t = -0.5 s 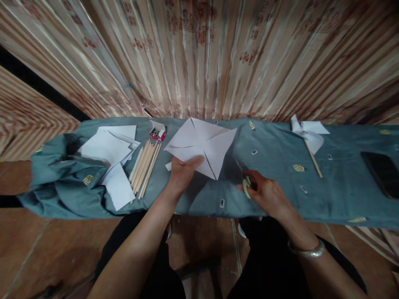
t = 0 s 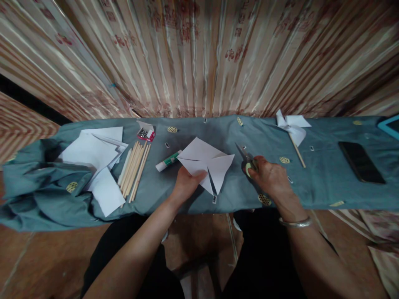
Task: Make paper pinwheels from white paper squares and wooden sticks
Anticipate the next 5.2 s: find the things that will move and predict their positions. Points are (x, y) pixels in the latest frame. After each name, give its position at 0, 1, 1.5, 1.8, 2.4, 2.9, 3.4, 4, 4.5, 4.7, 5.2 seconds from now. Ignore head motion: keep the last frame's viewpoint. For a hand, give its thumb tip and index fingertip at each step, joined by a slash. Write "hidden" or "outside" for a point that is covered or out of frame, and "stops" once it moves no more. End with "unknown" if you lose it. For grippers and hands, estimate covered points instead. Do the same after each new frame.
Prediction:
green and white glue stick: (170, 159) (170, 159) (170, 159) (170, 159) (170, 159) (170, 159) (175, 156) (174, 158) (202, 165) (204, 164) (218, 156)
white glue stick cap: (160, 167) (160, 167) (160, 167) (160, 167) (160, 167) (160, 167) (161, 166) (162, 164) (189, 169) (190, 168) (168, 162)
left hand: (205, 173)/(203, 166) (201, 182)/(204, 172) (205, 180)/(209, 171) (207, 182)/(210, 170) (205, 185)/(207, 173) (202, 187)/(205, 174) (184, 171)/(184, 153) (168, 164)/(168, 159) (198, 172)/(197, 164) (197, 173)/(196, 163) (171, 164)/(175, 157)
right hand: (249, 168)/(254, 162) (254, 164)/(259, 164) (243, 155)/(249, 146) (213, 162)/(217, 146) (219, 161)/(222, 146) (230, 158)/(228, 146) (234, 154)/(230, 145) (226, 155)/(223, 145) (201, 164)/(200, 160) (204, 160)/(204, 160) (218, 151)/(216, 156)

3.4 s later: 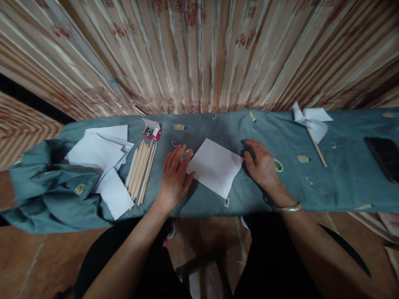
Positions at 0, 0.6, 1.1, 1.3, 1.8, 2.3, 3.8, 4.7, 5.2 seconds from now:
green and white glue stick: (184, 155) (181, 157) (213, 166) (216, 164) (230, 155) (234, 153) (227, 156) (224, 156) (223, 158)
white glue stick cap: (169, 166) (170, 165) (201, 170) (201, 170) (177, 162) (173, 164) stops
left hand: (194, 172)/(194, 153) (176, 165)/(176, 159) (209, 174)/(208, 164) (209, 175)/(206, 164) (179, 164)/(183, 156) (205, 177)/(212, 167) (221, 192)/(222, 175) stops
right hand: (247, 153)/(243, 143) (240, 154)/(235, 144) (215, 166)/(212, 161) (218, 162)/(216, 160) (231, 150)/(229, 156) (223, 157)/(227, 157) (216, 161)/(221, 159) (213, 164)/(219, 160) (212, 166)/(217, 161)

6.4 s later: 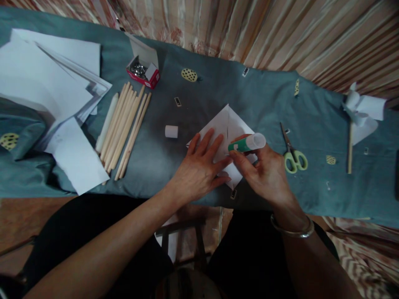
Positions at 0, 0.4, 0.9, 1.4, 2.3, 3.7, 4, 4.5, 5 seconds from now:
white paper square with diagonal cuts: (227, 145) (227, 145) (227, 145) (227, 145) (228, 146) (235, 152) stops
green and white glue stick: (246, 144) (248, 143) (250, 140) (251, 136) (284, 128) (227, 138) (226, 139) (221, 142) (178, 117)
white glue stick cap: (171, 131) (171, 131) (171, 131) (171, 131) (171, 131) (194, 138) (195, 139) (196, 143) (159, 124)
left hand: (230, 179)/(231, 159) (229, 179)/(231, 159) (229, 180)/(233, 158) (229, 180)/(232, 158) (228, 179)/(232, 158) (196, 146)/(200, 133) (196, 146)/(202, 134) (202, 150)/(206, 138) (169, 126)/(169, 118)
right hand: (232, 152)/(234, 143) (233, 151)/(236, 145) (235, 149)/(240, 143) (235, 144)/(240, 141) (273, 129)/(266, 134) (235, 141)/(233, 136) (232, 142)/(231, 136) (224, 147)/(223, 140) (249, 150)/(244, 145)

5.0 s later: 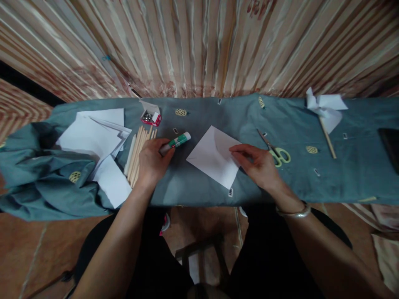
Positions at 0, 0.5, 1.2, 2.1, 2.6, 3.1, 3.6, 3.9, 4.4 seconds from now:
left hand: (173, 148)/(172, 143) (213, 180)/(217, 170) (214, 169)/(215, 170) (215, 167)/(217, 167) (215, 167)/(217, 168) (214, 167)/(217, 169) (217, 170)/(218, 168) stops
right hand: (232, 154)/(229, 151) (240, 169)/(228, 165) (228, 170)/(225, 165) (231, 163)/(221, 160) (230, 165)/(218, 160) (227, 166)/(215, 157) (223, 166)/(213, 158) (224, 166)/(214, 158) (223, 166)/(211, 161)

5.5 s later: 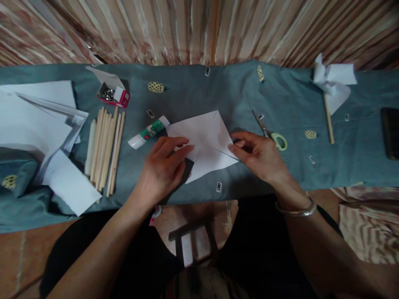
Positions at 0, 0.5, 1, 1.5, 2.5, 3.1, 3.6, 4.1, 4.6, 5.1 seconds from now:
left hand: (186, 159)/(196, 152) (211, 171)/(210, 169) (200, 178)/(200, 177) (199, 181)/(201, 180) (200, 182)/(212, 170) stops
right hand: (229, 147)/(228, 139) (235, 146)/(231, 140) (231, 168)/(222, 160) (218, 168)/(217, 168) (214, 159)/(213, 162) (215, 158)/(214, 162) (214, 159)/(215, 159) (213, 161)/(215, 162) (215, 161)/(216, 164) (214, 157)/(215, 162)

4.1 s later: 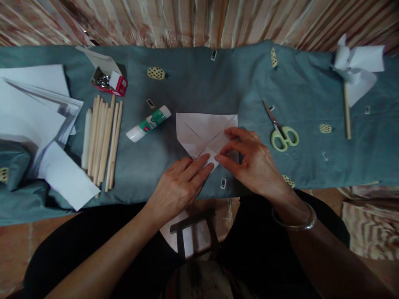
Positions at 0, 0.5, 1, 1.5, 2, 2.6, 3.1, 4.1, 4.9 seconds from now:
right hand: (217, 156)/(220, 157) (220, 156)/(221, 159) (219, 151)/(219, 157) (218, 152)/(220, 155) (219, 155)/(221, 158) (219, 152)/(220, 156) (219, 152)/(220, 156) (218, 153)/(204, 148) (216, 155)/(204, 151)

